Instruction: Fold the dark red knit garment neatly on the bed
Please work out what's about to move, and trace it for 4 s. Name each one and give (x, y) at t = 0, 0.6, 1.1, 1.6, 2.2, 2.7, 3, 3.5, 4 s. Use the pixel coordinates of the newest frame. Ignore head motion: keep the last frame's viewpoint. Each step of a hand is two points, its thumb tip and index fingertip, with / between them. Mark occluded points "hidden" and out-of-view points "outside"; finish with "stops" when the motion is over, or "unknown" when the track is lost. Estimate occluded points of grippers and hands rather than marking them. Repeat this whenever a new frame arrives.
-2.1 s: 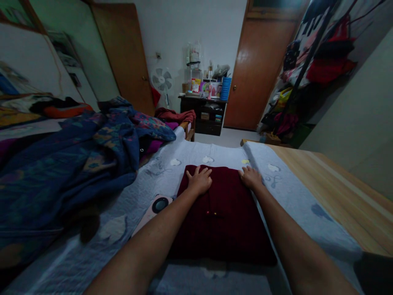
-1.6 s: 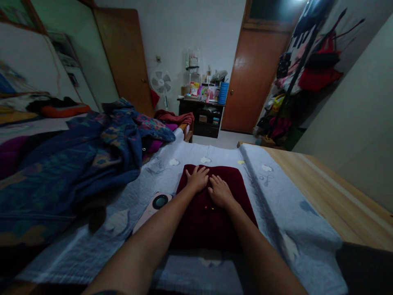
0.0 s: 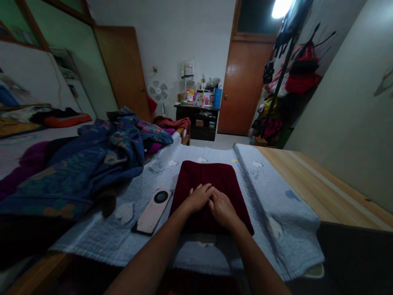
left hand: (211, 191)/(214, 187) (210, 195)/(211, 188) (210, 195)/(211, 188) (209, 195)/(211, 188) (210, 196)/(210, 184) (208, 186)/(207, 176) (205, 184)/(202, 176) (207, 197)/(205, 186) (210, 209)/(206, 190)
right hand: (208, 200)/(206, 189) (213, 200)/(212, 191) (222, 198)/(222, 189) (222, 199)/(220, 191) (211, 197)/(208, 191) stops

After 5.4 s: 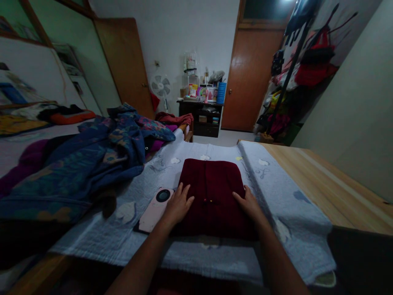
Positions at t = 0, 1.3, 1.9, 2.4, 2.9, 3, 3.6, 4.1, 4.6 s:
dark red knit garment: (212, 195) (212, 194) (213, 196) (212, 197) (212, 197) (212, 197) (211, 195) (222, 172) (237, 150)
left hand: (192, 198)/(188, 185) (199, 163)/(188, 159) (211, 170)/(209, 168) (211, 171)/(209, 167) (212, 171)/(211, 166) (212, 172)/(211, 169) (213, 164)/(214, 161) (216, 145)/(221, 132) (211, 145)/(214, 135)
right hand: (234, 192)/(241, 184) (232, 174)/(230, 176) (232, 176)/(233, 176) (235, 182)/(236, 180) (236, 187)/(237, 183) (236, 187)/(238, 184) (239, 196)/(235, 186) (248, 179)/(248, 165) (259, 169)/(262, 158)

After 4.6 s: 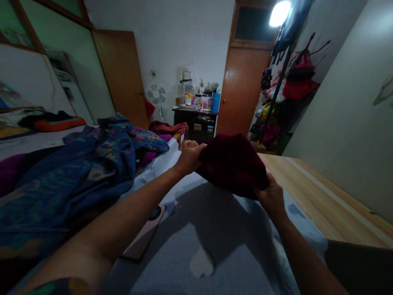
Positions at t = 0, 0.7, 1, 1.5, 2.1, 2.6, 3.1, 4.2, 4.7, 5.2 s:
dark red knit garment: (231, 164) (210, 216) (207, 220) (205, 221) (208, 223) (209, 217) (205, 212) (204, 217) stops
left hand: (205, 158)/(207, 149) (169, 210)/(171, 201) (166, 224)/(156, 203) (159, 216)/(169, 213) (178, 215)/(178, 212) (176, 206)/(176, 201) unknown
right hand: (252, 184)/(255, 172) (234, 246)/(220, 230) (227, 265)/(217, 242) (215, 214)/(215, 201) (229, 186)/(228, 191) (229, 190)/(229, 187) (235, 205)/(235, 197) (216, 199)/(217, 193) (220, 186)/(222, 187) (219, 183)/(218, 189)

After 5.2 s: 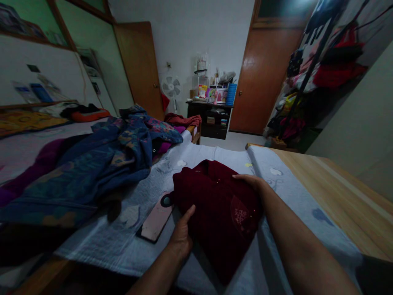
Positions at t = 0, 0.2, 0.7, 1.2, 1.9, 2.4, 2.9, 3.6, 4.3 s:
dark red knit garment: (218, 211) (218, 210) (223, 207) (226, 196) (225, 204) stops
left hand: (196, 206)/(198, 201) (193, 201)/(199, 197) (191, 192)/(203, 193) (198, 173)/(207, 176) (197, 208)/(196, 192) (204, 204)/(203, 183) (224, 197)/(225, 185) (226, 189)/(223, 176) (220, 177)/(215, 168)
right hand: (233, 178)/(231, 184) (234, 178)/(230, 184) (244, 183)/(238, 186) (255, 192)/(246, 192) (253, 202)/(248, 200) (251, 199)/(258, 186) (226, 196)/(227, 186) unknown

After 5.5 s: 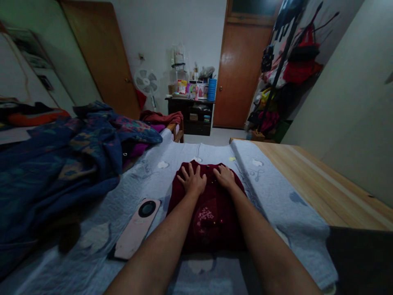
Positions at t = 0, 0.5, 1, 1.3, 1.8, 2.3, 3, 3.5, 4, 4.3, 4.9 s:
right hand: (213, 171)/(218, 167) (234, 166)/(232, 173) (228, 170)/(229, 166) (229, 171)/(227, 166) (226, 166)/(228, 162) (217, 171)/(219, 164) (212, 174)/(221, 167) (216, 171)/(221, 167) unknown

